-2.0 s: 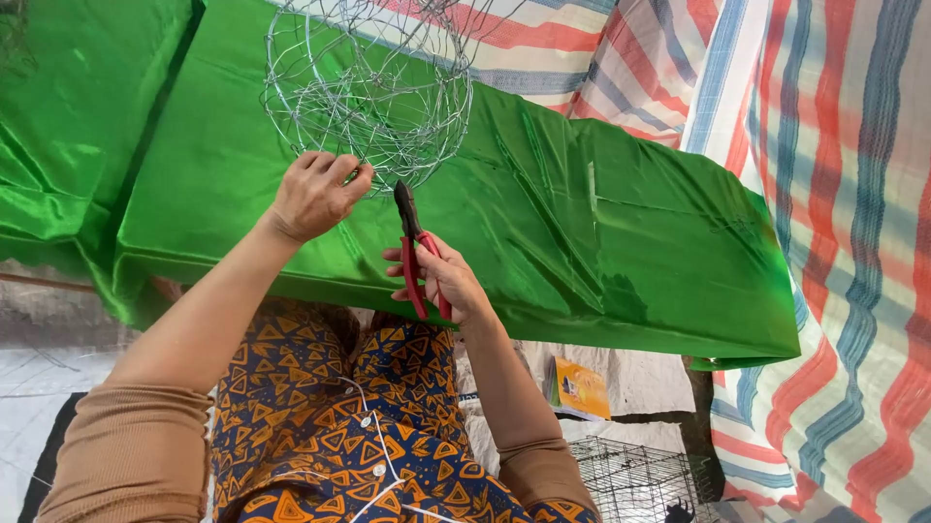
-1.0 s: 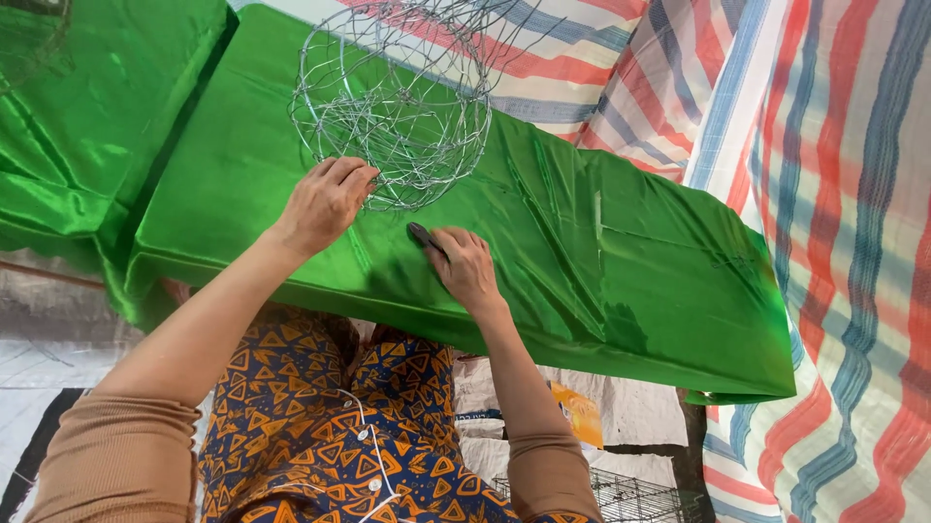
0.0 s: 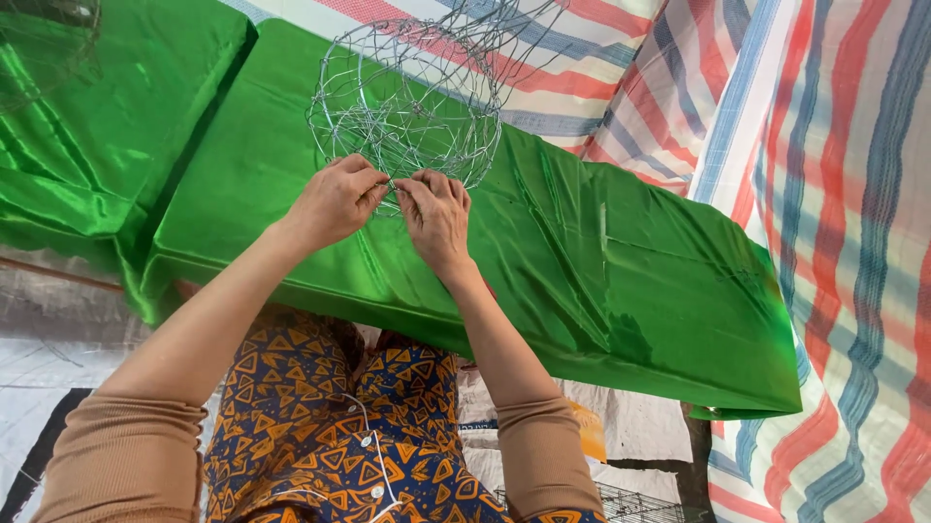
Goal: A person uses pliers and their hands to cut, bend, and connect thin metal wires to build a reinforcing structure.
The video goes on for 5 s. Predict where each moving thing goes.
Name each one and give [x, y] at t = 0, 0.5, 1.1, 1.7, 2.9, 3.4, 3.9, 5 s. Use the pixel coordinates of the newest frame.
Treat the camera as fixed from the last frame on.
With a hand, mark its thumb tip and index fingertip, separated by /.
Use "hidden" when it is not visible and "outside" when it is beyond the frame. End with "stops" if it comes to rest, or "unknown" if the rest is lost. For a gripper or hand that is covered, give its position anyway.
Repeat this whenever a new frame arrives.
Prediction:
left hand: [384, 188]/[383, 182] [381, 177]/[399, 156] [374, 184]/[391, 177] [366, 177]/[393, 174] [360, 179]/[392, 176] [375, 189]/[387, 170] [382, 178]/[378, 176] [380, 180]/[381, 169]
right hand: [399, 192]/[396, 182] [399, 182]/[397, 180] [396, 184]/[397, 183] [399, 185]/[390, 182] [401, 187]/[392, 182] [387, 190]/[389, 173] [380, 189]/[390, 183] [390, 189]/[395, 177]

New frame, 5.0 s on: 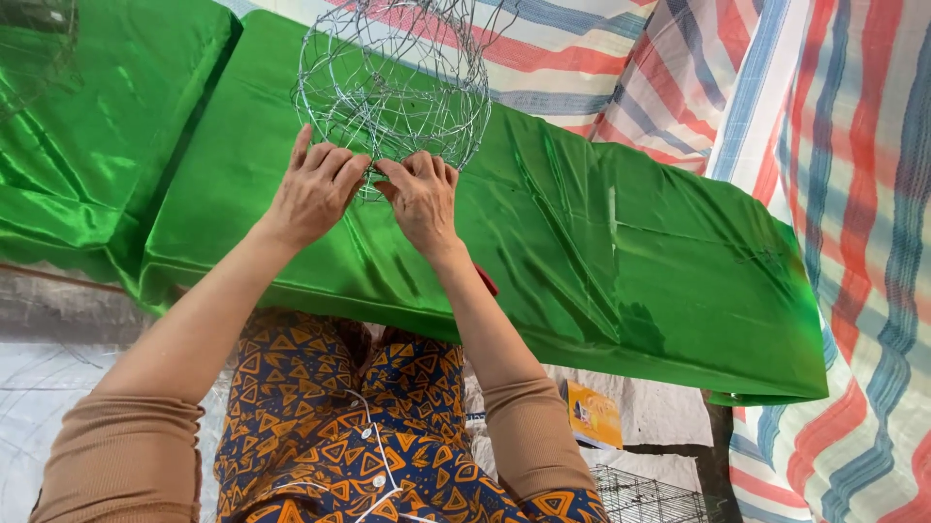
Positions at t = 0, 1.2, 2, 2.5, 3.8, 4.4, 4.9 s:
left hand: [363, 168]/[363, 157] [355, 161]/[354, 170] [358, 163]/[356, 168] [360, 168]/[356, 167] [368, 140]/[374, 136] [370, 134]/[362, 136] [309, 262]/[303, 235]
right hand: [373, 177]/[377, 164] [371, 175]/[371, 172] [375, 176]/[369, 171] [379, 178]/[367, 170] [396, 150]/[400, 153] [399, 150]/[402, 152] [436, 241]/[439, 218]

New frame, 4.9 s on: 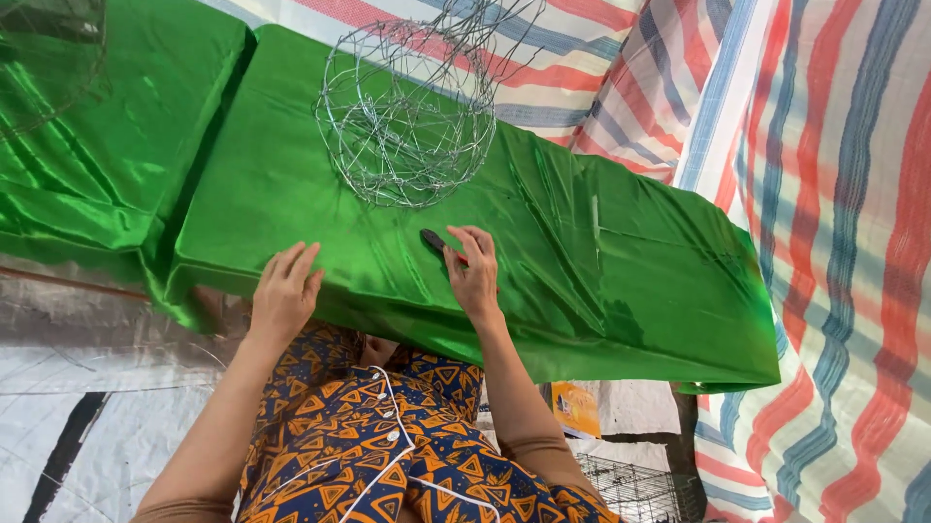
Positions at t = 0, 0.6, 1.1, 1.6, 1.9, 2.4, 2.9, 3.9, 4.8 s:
round silver wire frame: [406, 113] [406, 113] [406, 113] [406, 113] [406, 113] [406, 113] [406, 113] [408, 127] [419, 130]
left hand: [321, 269]/[316, 243] [310, 276]/[316, 265] [308, 283]/[314, 272] [309, 281]/[315, 269] [312, 277]/[318, 266] [313, 255]/[314, 238] [379, 176]/[376, 143] [400, 144]/[407, 114] [405, 136]/[382, 81]
right hand: [446, 248]/[449, 226] [449, 295]/[446, 287] [452, 291]/[446, 285] [454, 298]/[447, 291] [454, 287]/[447, 281] [453, 276]/[455, 270] [442, 193]/[458, 164] [411, 141]/[418, 131] [476, 150]/[506, 116]

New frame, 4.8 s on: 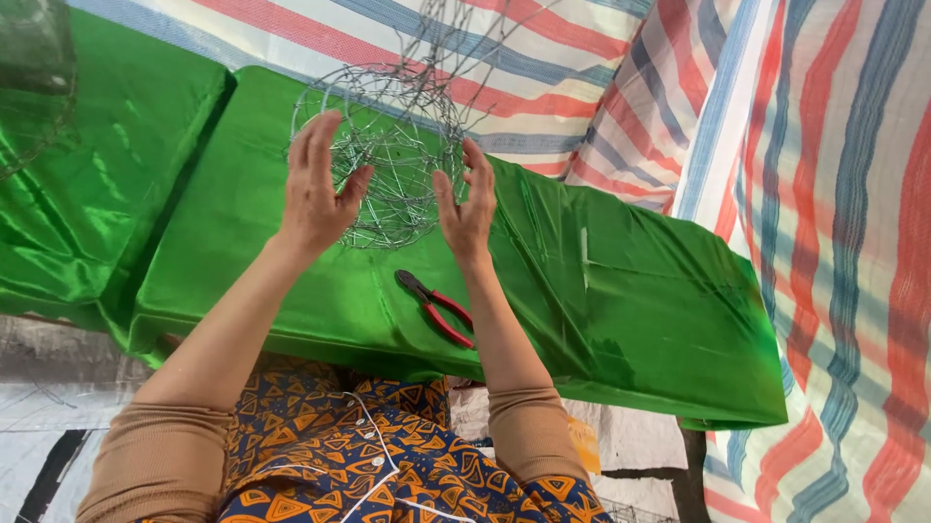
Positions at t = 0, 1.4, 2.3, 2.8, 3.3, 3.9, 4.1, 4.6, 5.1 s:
round silver wire frame: [380, 154] [395, 153] [411, 152] [404, 162] [404, 165] [395, 169] [397, 170] stops
left hand: [368, 161]/[339, 109] [308, 184]/[306, 153] [343, 212]/[336, 184] [357, 251]/[359, 226] [388, 268]/[388, 245] [389, 285]/[388, 254] [371, 272]/[380, 261] [402, 194]/[416, 187] [394, 182]/[384, 189]
right hand: [439, 173]/[469, 140] [472, 144]/[480, 120] [510, 149]/[517, 119] [497, 124]/[499, 99] [510, 129]/[513, 114] [441, 165]/[466, 140] [447, 164]/[472, 144] [438, 174]/[474, 143] [439, 177]/[470, 147]

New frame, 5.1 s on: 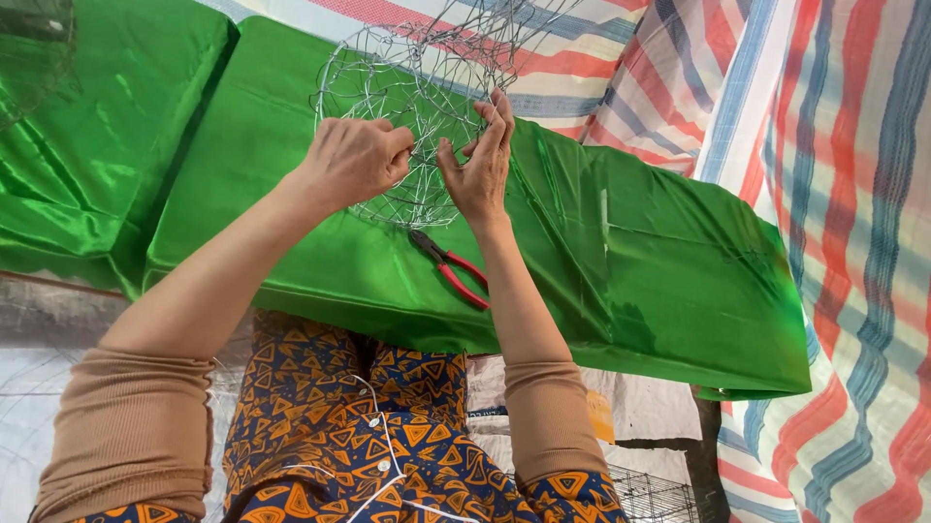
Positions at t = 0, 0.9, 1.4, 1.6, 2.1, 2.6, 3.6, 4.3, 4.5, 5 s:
round silver wire frame: [404, 125] [417, 129] [434, 139] [435, 133] [438, 137] [434, 135] [428, 129] stops
left hand: [396, 144]/[385, 151] [379, 199]/[366, 190] [362, 185]/[372, 176] [369, 185]/[375, 173] [380, 192]/[385, 179] [386, 192]/[385, 176] [421, 162]/[403, 164] [402, 153]/[395, 153] [406, 153]/[397, 150] [407, 144]/[408, 139]
right hand: [445, 138]/[479, 105] [435, 183]/[459, 165] [438, 205]/[440, 197] [380, 215]/[394, 184] [396, 209]/[404, 211] [407, 214]/[400, 210] [416, 184]/[431, 169] [418, 176]/[424, 193] [418, 175]/[425, 191] [414, 184]/[417, 172]

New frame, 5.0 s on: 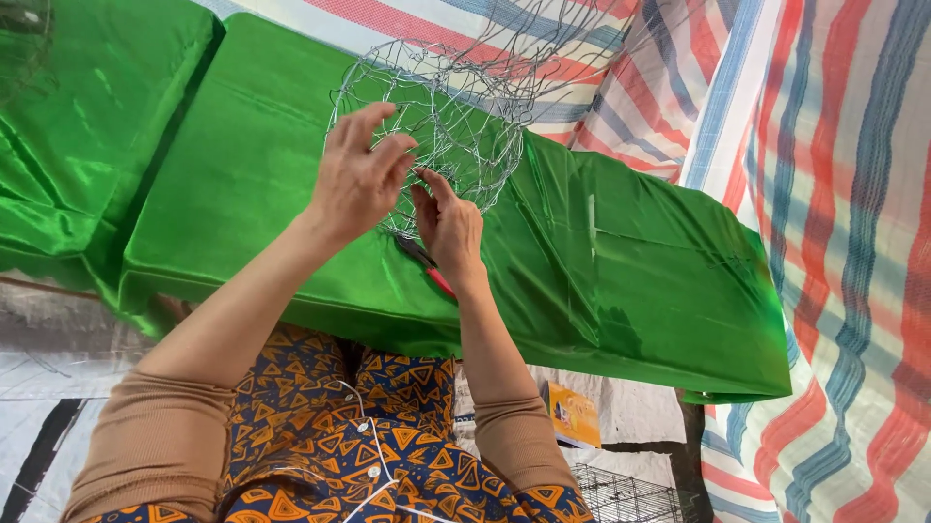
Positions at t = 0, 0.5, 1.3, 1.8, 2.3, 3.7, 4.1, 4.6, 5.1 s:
left hand: [411, 149]/[412, 144] [327, 194]/[327, 179] [375, 189]/[368, 179] [363, 187]/[353, 156] [363, 193]/[338, 170] [352, 189]/[366, 177] [357, 195]/[375, 191] [387, 227]/[394, 226] [400, 208]/[398, 214]
right hand: [416, 188]/[419, 176] [420, 186]/[418, 176] [387, 205]/[398, 205] [382, 202]/[402, 219] [385, 206]/[404, 219] [386, 203]/[399, 183] [386, 201]/[399, 180] [397, 196]/[402, 199] [392, 202]/[413, 193]

